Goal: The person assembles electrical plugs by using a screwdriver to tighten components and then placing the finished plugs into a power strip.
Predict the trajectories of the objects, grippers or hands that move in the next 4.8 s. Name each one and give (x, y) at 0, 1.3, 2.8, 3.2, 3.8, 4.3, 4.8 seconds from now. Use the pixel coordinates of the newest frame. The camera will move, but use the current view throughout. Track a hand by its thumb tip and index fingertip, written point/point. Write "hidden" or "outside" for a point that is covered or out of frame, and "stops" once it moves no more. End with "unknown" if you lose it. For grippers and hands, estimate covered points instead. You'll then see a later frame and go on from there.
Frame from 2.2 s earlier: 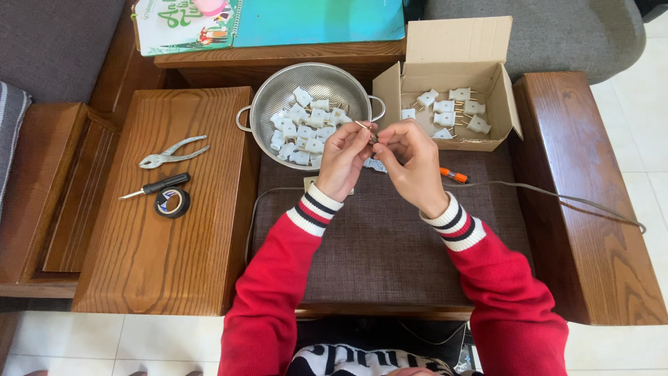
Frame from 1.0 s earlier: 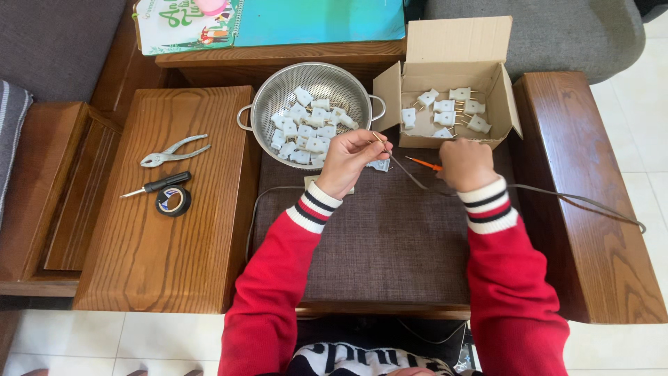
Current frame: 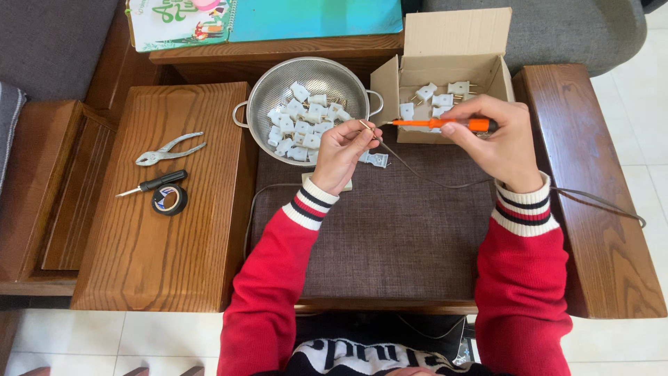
orange screwdriver: (443, 123) (431, 132) (430, 133) (429, 130) (425, 126) stops
grey electrical cord with brass pins: (488, 181) (473, 187) (477, 186) (481, 186) (473, 188) (470, 189) (527, 183)
left hand: (370, 129)/(374, 124) (377, 134)/(381, 129) (382, 140)/(385, 135) (380, 136)/(382, 131) stops
right hand: (441, 123)/(444, 112) (434, 134)/(439, 127) (438, 127)/(446, 124) (439, 132)/(443, 124) (431, 125)/(443, 112) (445, 112)/(447, 101) (437, 109)/(442, 116)

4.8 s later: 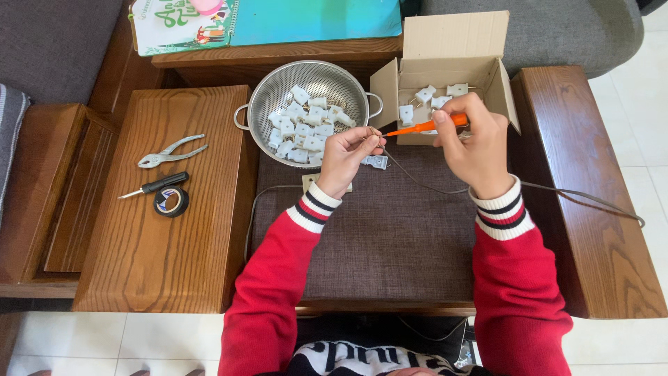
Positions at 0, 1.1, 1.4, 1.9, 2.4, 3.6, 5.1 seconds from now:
grey electrical cord with brass pins: (525, 184) (528, 185) (531, 186) (524, 185) (535, 187) (490, 182) (511, 181)
right hand: (436, 111)/(440, 118) (431, 117)/(441, 114) (426, 125)/(439, 118) (419, 121)/(436, 107) (427, 129)/(432, 121) (441, 142)/(435, 133) (379, 155)/(372, 157)

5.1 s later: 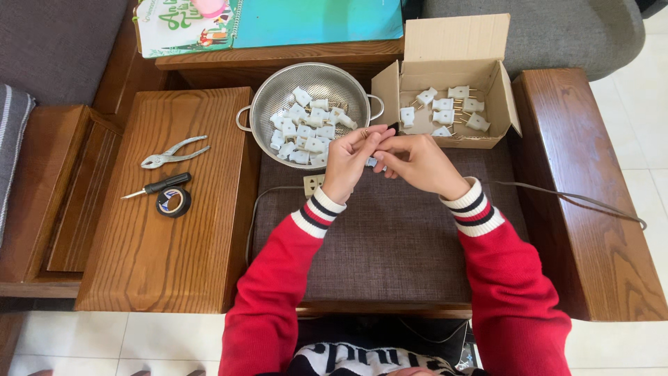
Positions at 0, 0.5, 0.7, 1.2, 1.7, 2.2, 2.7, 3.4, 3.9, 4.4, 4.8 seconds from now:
left hand: (378, 133)/(388, 123) (373, 130)/(377, 123) (376, 132)/(374, 122) (376, 133)/(374, 118) (373, 128)/(374, 116) (372, 125)/(382, 127) (370, 127)/(383, 129) (357, 121)/(374, 127) (372, 130)/(373, 122) (380, 135)/(379, 130) (388, 142)/(388, 137)
right hand: (380, 157)/(372, 159) (378, 150)/(371, 152) (380, 150)/(373, 150) (380, 146)/(373, 147) (381, 145)/(374, 144) (379, 147)/(373, 145) (381, 147)/(373, 147) (382, 147)/(373, 149) (383, 145)/(373, 143) (390, 133)/(388, 127) (392, 133)/(387, 130)

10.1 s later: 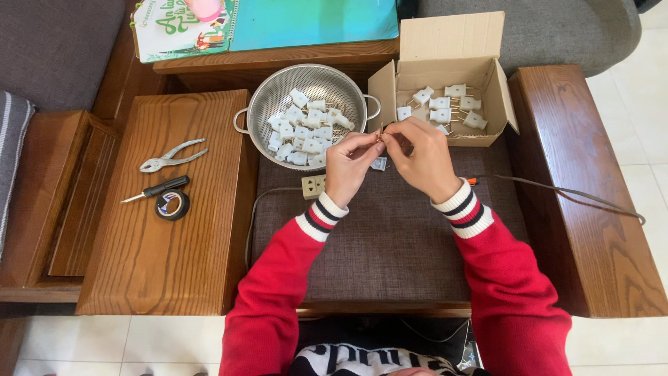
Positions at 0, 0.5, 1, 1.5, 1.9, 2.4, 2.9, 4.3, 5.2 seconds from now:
grey electrical cord with brass pins: (511, 179) (512, 178) (512, 180) (513, 180) (514, 180) (514, 182) (515, 186) (515, 193) (511, 189)
white plug casing half: (378, 164) (378, 164) (378, 164) (378, 164) (378, 164) (377, 165) (376, 165) (415, 147) (382, 131)
left hand: (383, 144)/(378, 132) (376, 142)/(372, 128) (375, 140)/(377, 127) (375, 140)/(376, 131) (375, 140)/(376, 133) (387, 149)/(391, 142) (415, 204)/(422, 203) (382, 159)/(382, 151) (375, 121)/(373, 109)
right hand: (386, 135)/(385, 136) (378, 139)/(378, 136) (383, 136)/(383, 134) (384, 136)/(383, 135) (383, 137)/(383, 136) (399, 131)/(394, 132) (382, 176)/(376, 163) (420, 150)/(418, 138) (385, 134)/(382, 110)

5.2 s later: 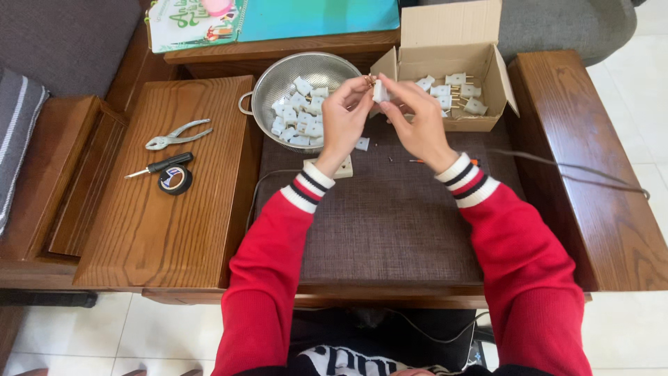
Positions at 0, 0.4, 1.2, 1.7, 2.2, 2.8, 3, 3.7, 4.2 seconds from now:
white plug casing half: (381, 92) (387, 88) (390, 94) hidden hidden hidden (401, 137) (401, 137) hidden
white plug casing half: (361, 144) (361, 144) (361, 144) hidden hidden (398, 144) (406, 108) (382, 128) (379, 134)
left hand: (375, 89)/(373, 76) (377, 88)/(371, 71) (376, 90)/(375, 80) (395, 141)/(403, 134) (403, 163)/(408, 158) (386, 132)/(389, 122) (365, 127)/(368, 120) (371, 130)/(373, 126) (369, 129)/(373, 125)
right hand: (385, 101)/(381, 73) (385, 101)/(392, 74) (396, 95)/(379, 89) (405, 139)/(407, 146) (382, 173)/(371, 142) (387, 147)/(384, 136) (405, 108)/(411, 91) (385, 135)/(387, 118) (384, 134)/(380, 123)

